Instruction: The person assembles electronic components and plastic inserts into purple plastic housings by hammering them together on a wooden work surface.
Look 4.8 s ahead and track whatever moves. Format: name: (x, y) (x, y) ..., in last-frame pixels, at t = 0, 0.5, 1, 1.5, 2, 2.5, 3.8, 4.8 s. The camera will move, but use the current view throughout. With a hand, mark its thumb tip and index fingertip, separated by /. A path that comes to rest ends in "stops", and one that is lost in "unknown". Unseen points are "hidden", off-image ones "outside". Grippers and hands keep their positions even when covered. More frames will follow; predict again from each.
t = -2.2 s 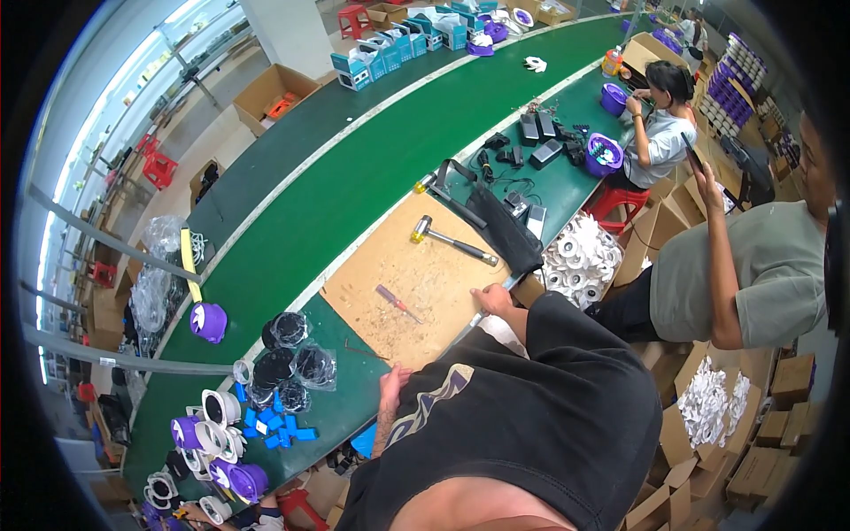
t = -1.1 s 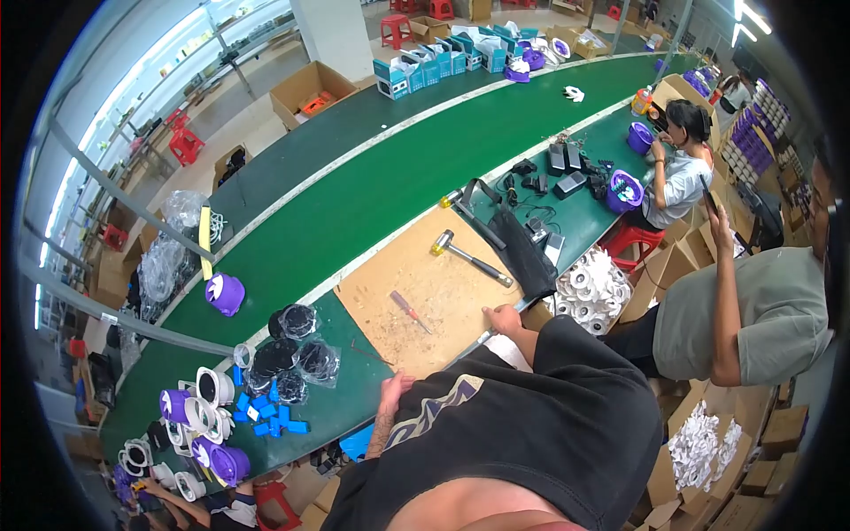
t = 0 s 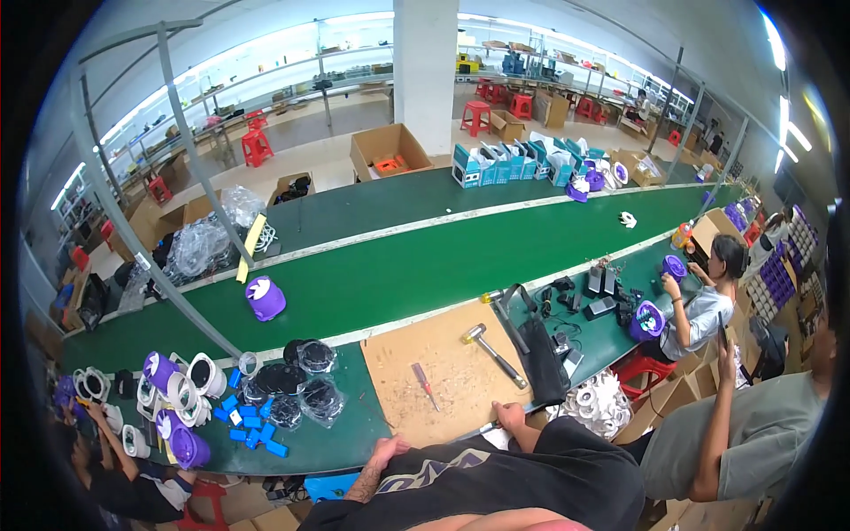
purple plastic housing: (266, 300) (266, 300) (266, 300) (266, 300) (266, 300) (266, 300) (310, 274) (350, 305)
white plastic fan impeller: (259, 288) (259, 288) (259, 288) (259, 288) (259, 288) (259, 288) (306, 260) (355, 276)
left hand: (399, 433)/(407, 444) (400, 432)/(408, 442) (399, 433)/(407, 443) (399, 433)/(406, 444) (403, 427)/(411, 438) (402, 430)/(411, 441) (298, 298)/(303, 306) (332, 331)/(332, 327)
right hand: (496, 403)/(499, 417) (495, 401)/(499, 415) (499, 399)/(500, 414) (504, 399)/(500, 415) (510, 398)/(508, 413) (506, 396)/(503, 412) (513, 402)/(511, 421) (438, 386)/(454, 389)

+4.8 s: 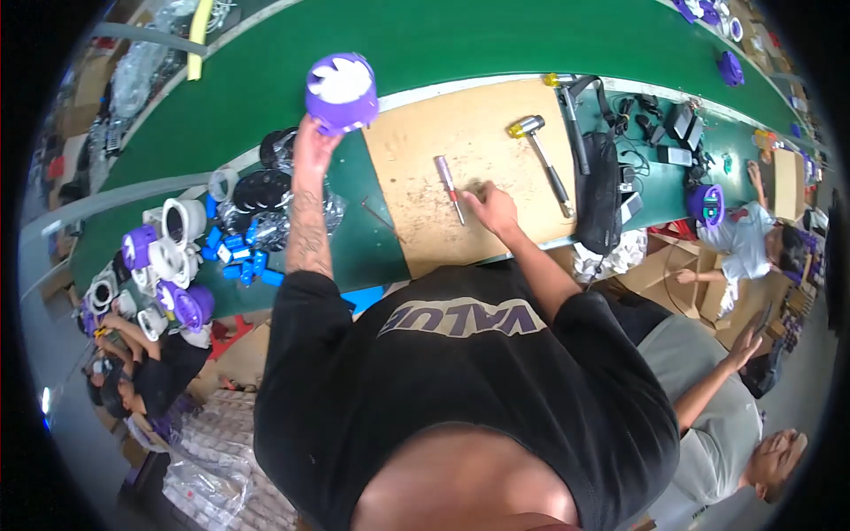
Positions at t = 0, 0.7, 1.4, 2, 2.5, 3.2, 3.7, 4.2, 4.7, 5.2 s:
purple plastic housing: (341, 97) (455, 172) (467, 194) (469, 183) stops
red-handled screwdriver: (449, 187) (524, 216) (473, 195) (469, 183) (486, 192) (478, 192) (477, 188) (474, 187) (388, 220) (419, 191)
yellow-tipped mallet: (545, 162) (545, 162) (545, 162) (545, 159) (548, 184) (530, 218) (532, 219) (544, 207) (542, 186) (539, 195)
left hand: (319, 118)/(320, 107) (449, 197)/(443, 169) (464, 211)/(459, 187) (479, 184)/(476, 170) (493, 192)/(487, 175) (487, 188)/(484, 177) (484, 186)/(477, 171) (479, 182)/(473, 171) (383, 198)/(388, 202) (452, 222)/(432, 192)
right hand: (466, 194)/(485, 196) (521, 211)/(523, 218) (477, 182)/(483, 167) (544, 181)/(558, 168) (541, 208)/(545, 216) (550, 256)/(564, 255) (554, 258)/(569, 257) (559, 250)/(573, 250) (534, 209)/(550, 195) (470, 211)/(474, 193)

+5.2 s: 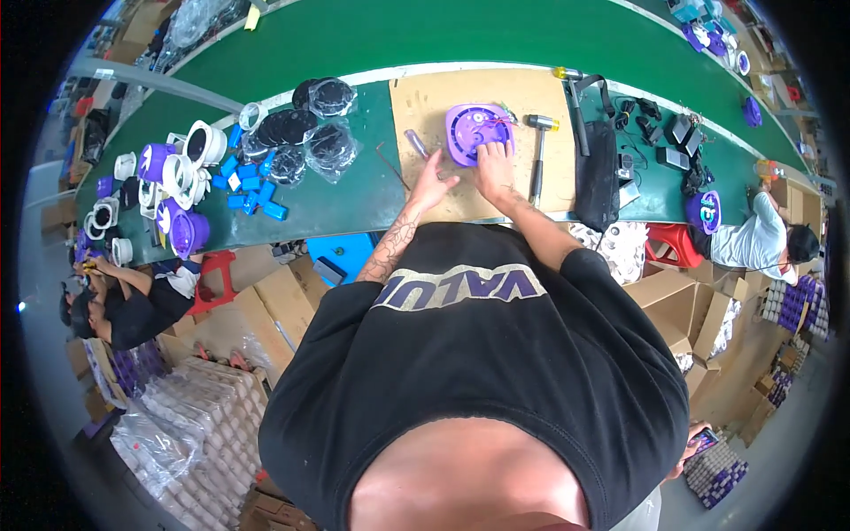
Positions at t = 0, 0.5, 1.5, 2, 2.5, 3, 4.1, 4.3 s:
purple plastic housing: (479, 134) (491, 137) (473, 142) (480, 138) (520, 22) (550, 27) stops
white plastic fan impeller: hidden (453, 146) (404, 170) (411, 166) (431, 182) (423, 83) (449, 21) (449, 21)
left hand: (457, 176)/(442, 149) (477, 150)/(457, 125) (379, 174)/(395, 165) (372, 178)/(387, 171) (381, 203)/(395, 196) (399, 115)/(396, 116) (462, 171)/(466, 175) (421, 200)/(426, 204)
right hand: (475, 165)/(481, 149) (503, 153)/(504, 143) (478, 178)/(489, 154) (483, 153)/(486, 142) (510, 39)/(519, 47) (533, 144)/(525, 151) (531, 191)/(542, 195) (528, 187)/(530, 194)

